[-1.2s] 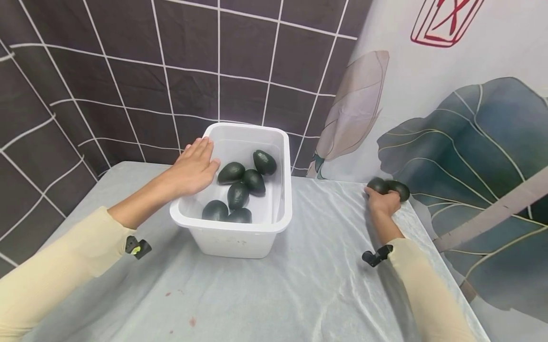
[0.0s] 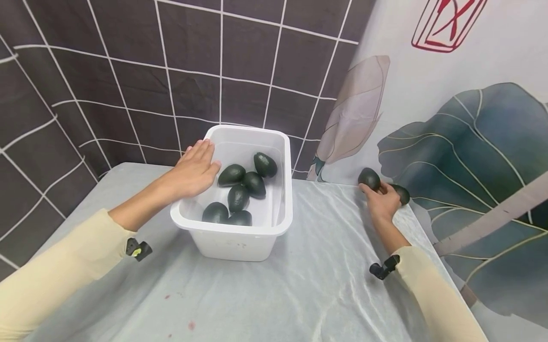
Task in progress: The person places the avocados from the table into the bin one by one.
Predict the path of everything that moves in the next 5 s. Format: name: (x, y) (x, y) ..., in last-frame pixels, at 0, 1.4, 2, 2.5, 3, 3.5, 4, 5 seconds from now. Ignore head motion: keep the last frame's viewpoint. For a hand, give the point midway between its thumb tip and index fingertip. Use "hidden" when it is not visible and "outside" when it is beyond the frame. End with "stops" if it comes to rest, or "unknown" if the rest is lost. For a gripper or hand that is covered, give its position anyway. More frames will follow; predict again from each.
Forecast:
dark green avocado: (369, 180) (348, 164) (338, 155) (328, 146) (315, 135) (298, 129) (283, 132) (254, 212)
right hand: (377, 182) (355, 167) (343, 158) (333, 148) (322, 138) (305, 132) (289, 133) (283, 137)

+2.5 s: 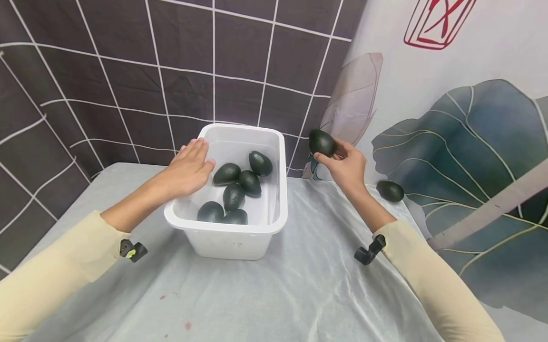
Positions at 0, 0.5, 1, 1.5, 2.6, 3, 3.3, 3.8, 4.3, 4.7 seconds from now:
dark green avocado: (322, 143) (309, 132) (292, 127) (277, 130) (247, 210) stops
right hand: (328, 146) (316, 135) (299, 130) (284, 131) (277, 135) (284, 136) (288, 137) (300, 142) (313, 150) (326, 157)

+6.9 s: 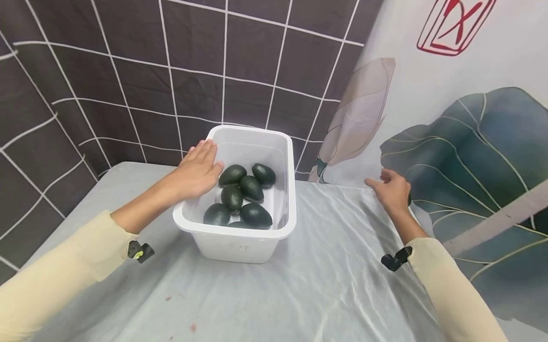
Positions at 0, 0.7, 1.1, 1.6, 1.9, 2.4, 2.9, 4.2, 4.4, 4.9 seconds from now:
dark green avocado: (397, 196) (397, 196) (395, 195) (396, 194) (396, 195) (397, 193) (389, 187) (363, 180) (359, 177) (352, 172)
right hand: (380, 174) (405, 182) (409, 189) (409, 196) (409, 197) (409, 194) (397, 188) (371, 178) (367, 175) (361, 169)

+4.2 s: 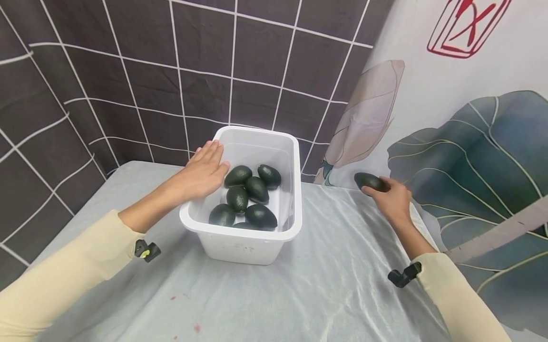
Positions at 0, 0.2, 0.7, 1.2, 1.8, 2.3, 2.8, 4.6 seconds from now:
dark green avocado: (370, 182) (366, 179) (359, 174) (352, 164) (341, 157) (332, 146) (321, 140) (272, 201)
right hand: (378, 181) (374, 178) (368, 172) (361, 163) (350, 155) (340, 145) (330, 140) unknown

